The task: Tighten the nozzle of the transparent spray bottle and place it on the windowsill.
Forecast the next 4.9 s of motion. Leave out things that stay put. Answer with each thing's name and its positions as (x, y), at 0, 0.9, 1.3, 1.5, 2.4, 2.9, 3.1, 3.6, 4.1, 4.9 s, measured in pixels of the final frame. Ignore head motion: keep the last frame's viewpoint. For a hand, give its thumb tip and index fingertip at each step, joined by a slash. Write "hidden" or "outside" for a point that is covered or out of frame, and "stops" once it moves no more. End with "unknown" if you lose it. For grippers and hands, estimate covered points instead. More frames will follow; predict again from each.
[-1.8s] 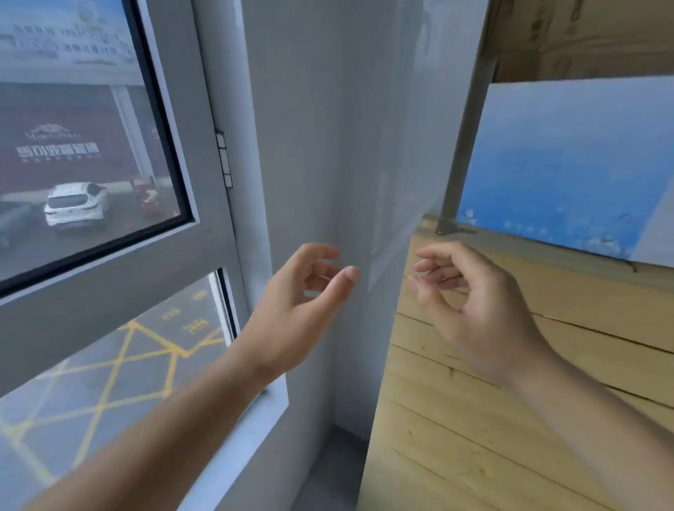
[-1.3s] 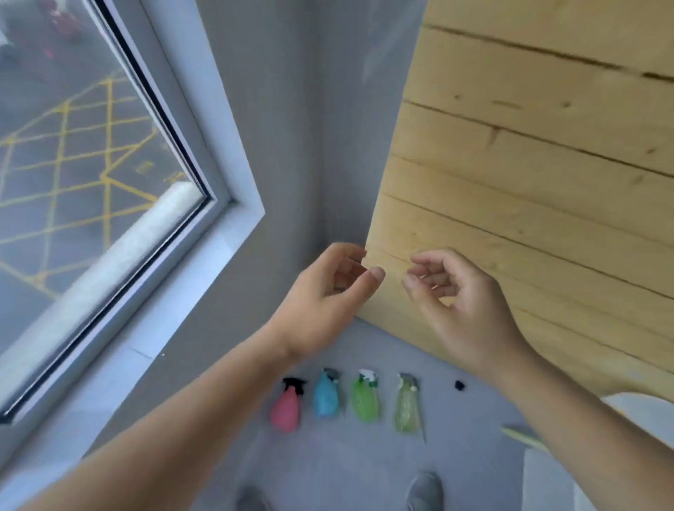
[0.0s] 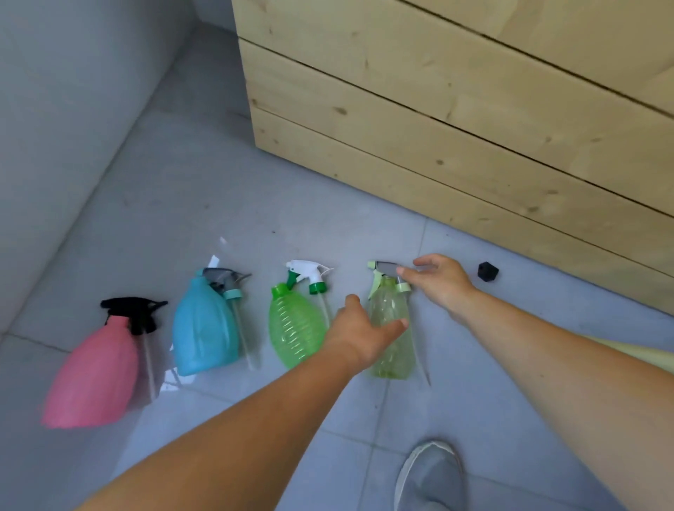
transparent spray bottle body: (392, 329) (417, 348) (320, 471) hidden hidden hidden hidden hidden hidden hidden
gray and pale green spray nozzle: (389, 271) (414, 239) outside hidden hidden hidden hidden hidden hidden hidden
left hand: (404, 318)/(360, 303) (432, 337)/(396, 330) outside/(303, 363) unknown
right hand: (395, 268)/(411, 264) (410, 247)/(421, 235) (457, 25)/(481, 14) unknown

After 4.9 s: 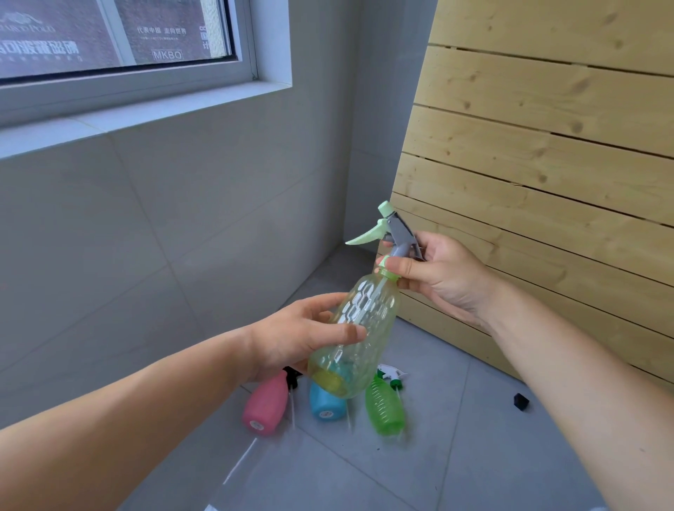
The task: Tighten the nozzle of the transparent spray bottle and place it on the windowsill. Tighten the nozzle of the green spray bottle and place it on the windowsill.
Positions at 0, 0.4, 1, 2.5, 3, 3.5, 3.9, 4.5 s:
transparent spray bottle body: (357, 333) (355, 330) (353, 322) (219, 29) (202, 41) stops
gray and pale green spray nozzle: (397, 231) (392, 230) (385, 222) outside outside outside stops
left hand: (366, 336)/(372, 304) (375, 333)/(374, 302) (375, 332)/(363, 308) (223, 31)/(198, 16) (199, 40)/(182, 27) (193, 31)/(160, 20) (252, 110)/(244, 121) (369, 355)/(354, 357)
right hand: (382, 263)/(378, 244) (378, 259)/(376, 242) (378, 252)/(376, 245) (234, 24)/(231, 8) (214, 37)/(222, 21) (227, 42)/(239, 30) (310, 127)/(306, 136) (390, 342)/(392, 345)

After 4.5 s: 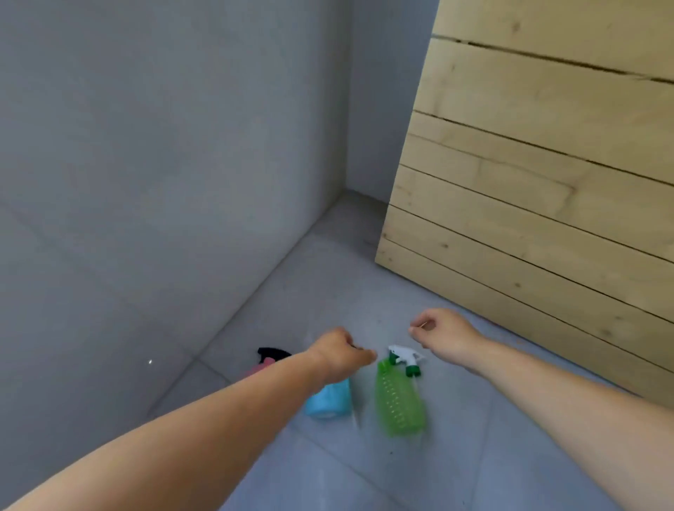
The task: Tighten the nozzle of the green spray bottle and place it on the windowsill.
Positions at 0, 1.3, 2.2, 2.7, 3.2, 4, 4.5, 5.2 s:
green ribbed spray bottle body: (399, 399) (424, 377) (359, 449) (372, 431) (381, 429) (404, 421) (399, 381) (343, 279)
white and green spray nozzle: (404, 357) (455, 250) (551, 113) (438, 226) (462, 218) (498, 218) (473, 142) (313, 17)
left hand: (379, 353)/(359, 352) (449, 379)/(412, 353) outside/(370, 367) (399, 485)/(397, 357) (414, 473)/(412, 356) (433, 453)/(425, 354) (427, 413)/(416, 310) (375, 282)/(352, 223)
right hand: (408, 330)/(411, 333) (448, 249)/(460, 257) (513, 138)/(513, 146) (415, 285)/(397, 237) (407, 266)/(393, 244) (407, 261)/(411, 246) (450, 237)/(405, 215) (391, 230)/(379, 223)

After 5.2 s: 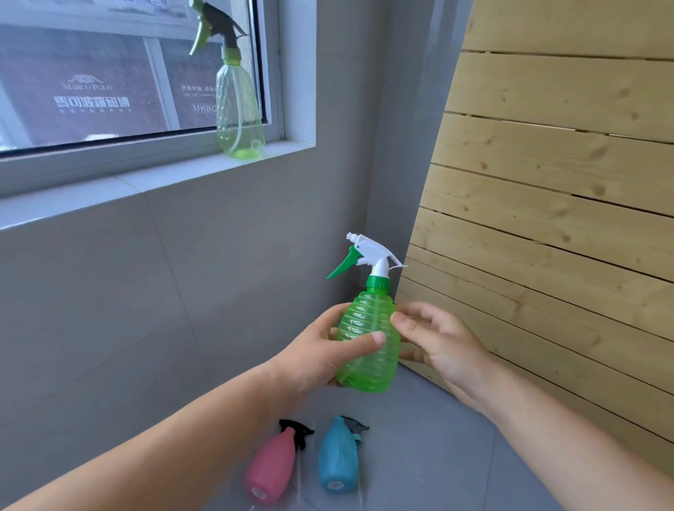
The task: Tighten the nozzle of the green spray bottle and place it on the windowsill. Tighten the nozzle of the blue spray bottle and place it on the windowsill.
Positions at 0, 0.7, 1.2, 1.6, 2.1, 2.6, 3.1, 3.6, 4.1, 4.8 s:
green ribbed spray bottle body: (369, 340) (204, 143) (171, 128) stops
white and green spray nozzle: (371, 254) (188, 36) (143, 41) (143, 41) (147, 49) stops
blue spray bottle body: (338, 458) (338, 458) (338, 458) (338, 458) (338, 458) (338, 458) (338, 458) (346, 463) (364, 438) (337, 423)
gray and blue spray nozzle: (355, 427) (355, 427) (355, 427) (355, 427) (355, 427) (355, 427) (355, 427) (347, 421) (382, 365) (450, 245)
left hand: (385, 338)/(374, 313) (198, 138)/(191, 124) (167, 121)/(157, 112) (167, 122)/(164, 114) (177, 118)/(161, 131) (336, 336)/(324, 345) (354, 425)/(328, 427) (355, 442)/(334, 449) (375, 426)/(360, 417) (348, 443)/(354, 384)
right hand: (392, 317)/(386, 314) (206, 144)/(220, 122) (173, 124)/(184, 104) (178, 124)/(184, 103) (243, 158)/(247, 150) (363, 336)/(364, 339) (361, 417)/(367, 419) (345, 424)/(355, 431) (384, 366)/(389, 369) (459, 251)/(455, 257)

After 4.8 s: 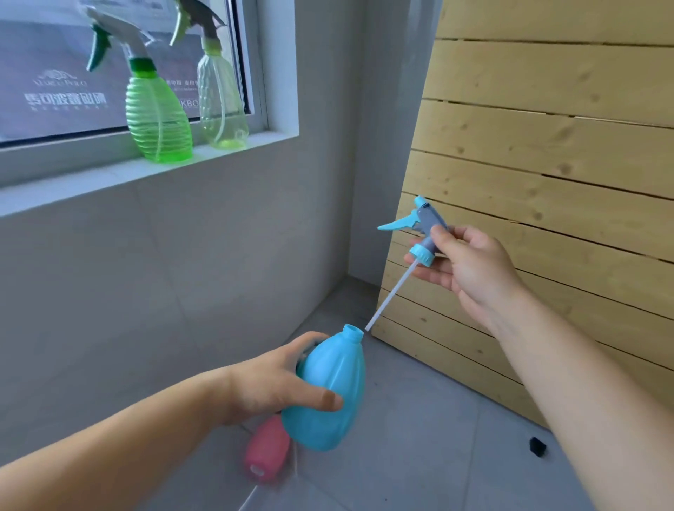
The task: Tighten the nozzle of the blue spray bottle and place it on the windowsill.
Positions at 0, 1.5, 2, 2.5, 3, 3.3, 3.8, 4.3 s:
blue spray bottle body: (327, 391) (339, 378) (343, 376) (350, 364) (359, 368) (351, 370) (357, 374) (352, 368)
gray and blue spray nozzle: (427, 221) (370, 282) (370, 284) (375, 278) (368, 280) (368, 284) (359, 284) (358, 277)
left hand: (337, 405)/(342, 355) (351, 377)/(362, 344) (363, 378)/(358, 346) (373, 360)/(366, 357) (355, 354)/(366, 364) (368, 361)/(366, 365) (365, 354)/(371, 370) (358, 358)/(370, 355)
right hand: (434, 227)/(431, 233) (367, 313)/(355, 292) (357, 308)/(357, 293) (362, 297)/(365, 285) (359, 295)/(362, 283) (358, 296)/(362, 285) (352, 299)/(358, 289) (354, 294)/(355, 291)

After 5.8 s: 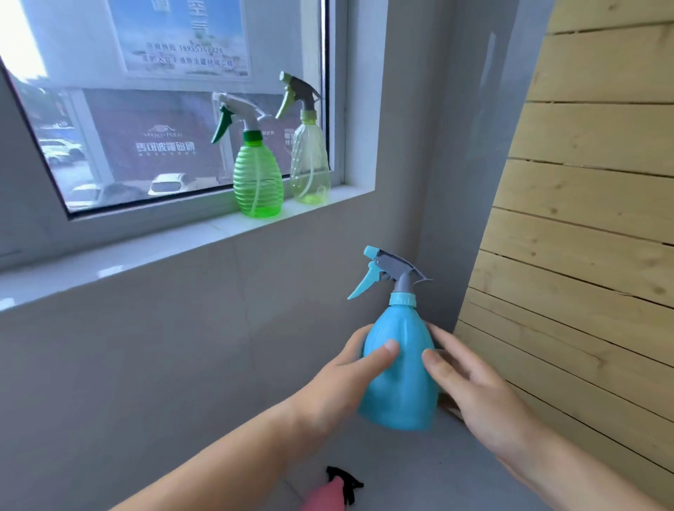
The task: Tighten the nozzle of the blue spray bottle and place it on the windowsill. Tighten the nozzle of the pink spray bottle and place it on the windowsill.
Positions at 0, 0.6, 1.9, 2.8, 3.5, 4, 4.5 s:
blue spray bottle body: (399, 369) (208, 181) (179, 189) hidden hidden hidden hidden
gray and blue spray nozzle: (392, 268) (178, 64) (149, 104) hidden hidden hidden hidden
pink spray bottle body: (325, 497) (325, 497) (325, 497) (325, 497) outside outside (351, 467)
black spray nozzle: (345, 482) (345, 482) (345, 482) (345, 482) (338, 478) (340, 477) (403, 407)
left hand: (398, 343)/(398, 329) (198, 165)/(204, 149) (155, 177)/(127, 172) (337, 455)/(314, 452) (329, 509)/(306, 508) outside (366, 468)/(347, 446)
right hand: (424, 354)/(410, 325) (207, 174)/(225, 126) (210, 199)/(234, 162) (368, 445)/(369, 447) (343, 476)/(354, 473) (339, 484)/(345, 488) (406, 413)/(407, 418)

